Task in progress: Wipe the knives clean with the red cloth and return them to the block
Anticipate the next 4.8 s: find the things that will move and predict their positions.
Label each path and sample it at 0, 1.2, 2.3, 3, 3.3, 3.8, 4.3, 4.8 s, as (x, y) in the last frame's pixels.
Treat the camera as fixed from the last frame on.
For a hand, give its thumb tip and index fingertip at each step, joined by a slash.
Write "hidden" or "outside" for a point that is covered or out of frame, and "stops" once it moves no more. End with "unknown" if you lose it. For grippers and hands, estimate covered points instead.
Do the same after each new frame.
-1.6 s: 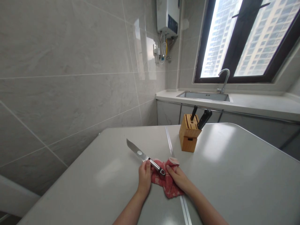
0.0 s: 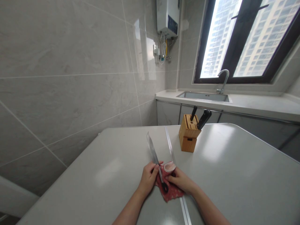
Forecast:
large knife with steel and black handle: (157, 162) (170, 156) (179, 155) (181, 157) stops
red patterned cloth: (169, 183) (168, 176) stops
left hand: (159, 165)/(164, 167) (163, 173)/(159, 176) (164, 171)/(162, 173) (162, 167)/(161, 171) (160, 165)/(160, 171) (158, 164)/(158, 173) (159, 165)/(158, 175) (160, 165)/(160, 173)
right hand: (165, 178)/(162, 171) (166, 168)/(165, 161) (166, 169)/(165, 163) (168, 165)/(167, 161) (171, 162)/(170, 158) (171, 161)/(171, 159) (166, 168)/(167, 164) (166, 167)/(165, 162)

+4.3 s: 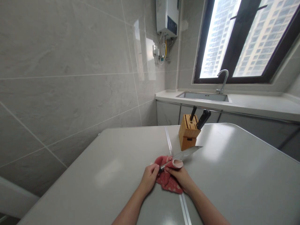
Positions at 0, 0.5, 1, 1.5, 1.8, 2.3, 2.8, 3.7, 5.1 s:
large knife with steel and black handle: (178, 157) (179, 157) (178, 157) (177, 157) (175, 157) (173, 155) (172, 154) (177, 157) (172, 153)
left hand: (159, 165)/(158, 175) (160, 165)/(160, 173) (160, 166)/(161, 172) (161, 166)/(161, 173) (160, 165)/(160, 175) (159, 164)/(160, 174) (158, 163)/(160, 171) (163, 170)/(161, 171) (160, 166)/(160, 168)
right hand: (166, 168)/(167, 164) (166, 166)/(165, 162) (165, 167)/(164, 161) (166, 166)/(165, 162) (165, 167)/(164, 163) (165, 166)/(164, 161) (170, 162)/(169, 158) (172, 161)/(170, 158) (169, 164)/(170, 159)

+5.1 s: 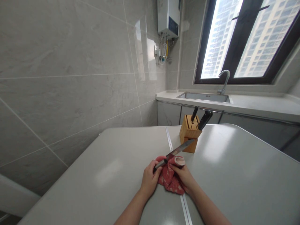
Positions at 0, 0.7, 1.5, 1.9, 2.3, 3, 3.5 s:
large knife with steel and black handle: (173, 154) (179, 159) (170, 151) (177, 158) (178, 159) (168, 134) (178, 127)
left hand: (161, 167)/(161, 168) (164, 169)/(163, 170) (161, 166)/(161, 168) (164, 170)/(164, 171) (164, 170)/(164, 171) (160, 147)/(158, 147) (174, 133)/(166, 135)

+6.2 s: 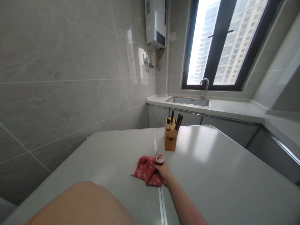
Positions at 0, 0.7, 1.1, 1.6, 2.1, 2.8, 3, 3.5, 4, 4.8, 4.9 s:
small black-handled knife: (172, 119) (172, 119) (171, 116) (171, 112) (149, 99) (144, 155) (146, 158) (149, 157) (149, 160) (150, 163) (151, 163)
right hand: (151, 164)/(152, 159) (150, 163)/(151, 159) (151, 164)/(152, 158) (151, 164)/(152, 159) (151, 163)/(152, 159) (152, 160)/(152, 157) (152, 160)/(152, 156) (154, 156)/(155, 154) (154, 157)/(154, 156) (149, 163)/(151, 157) (149, 163)/(151, 158)

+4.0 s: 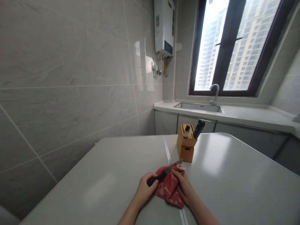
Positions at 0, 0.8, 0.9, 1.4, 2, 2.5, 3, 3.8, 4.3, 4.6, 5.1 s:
small black-handled knife: (165, 173) (167, 176) (168, 176) (167, 175) (165, 175) (163, 173) (160, 171) (155, 170) (154, 170) stops
left hand: (158, 180)/(160, 178) (160, 182)/(161, 180) (160, 182)/(161, 181) (160, 181)/(159, 183) (156, 176)/(155, 180) (152, 172)/(151, 177) (147, 169)/(147, 174) (140, 166)/(145, 166) (137, 166)/(144, 166) (136, 166)/(143, 166) (135, 167)/(141, 165)
right hand: (173, 169)/(172, 167) (168, 176)/(168, 169) (168, 176)/(168, 170) (170, 173)/(170, 169) (171, 170)/(170, 168) (171, 171)/(170, 168) (172, 169)/(170, 167) stops

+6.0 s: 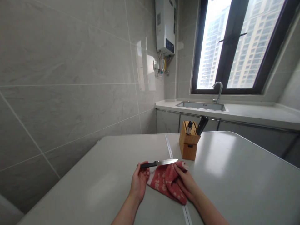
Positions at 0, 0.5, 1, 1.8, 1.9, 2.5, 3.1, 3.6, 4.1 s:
small black-handled knife: (157, 163) (170, 168) (172, 169) (170, 168) (168, 168) (166, 167) (163, 167) (162, 166) (159, 167)
left hand: (142, 163)/(147, 162) (157, 170)/(161, 174) (160, 174)/(161, 180) (154, 169)/(154, 178) (153, 168)/(153, 177) (150, 166)/(152, 175) (146, 164)/(149, 172) (144, 163)/(147, 171) (142, 163)/(144, 175)

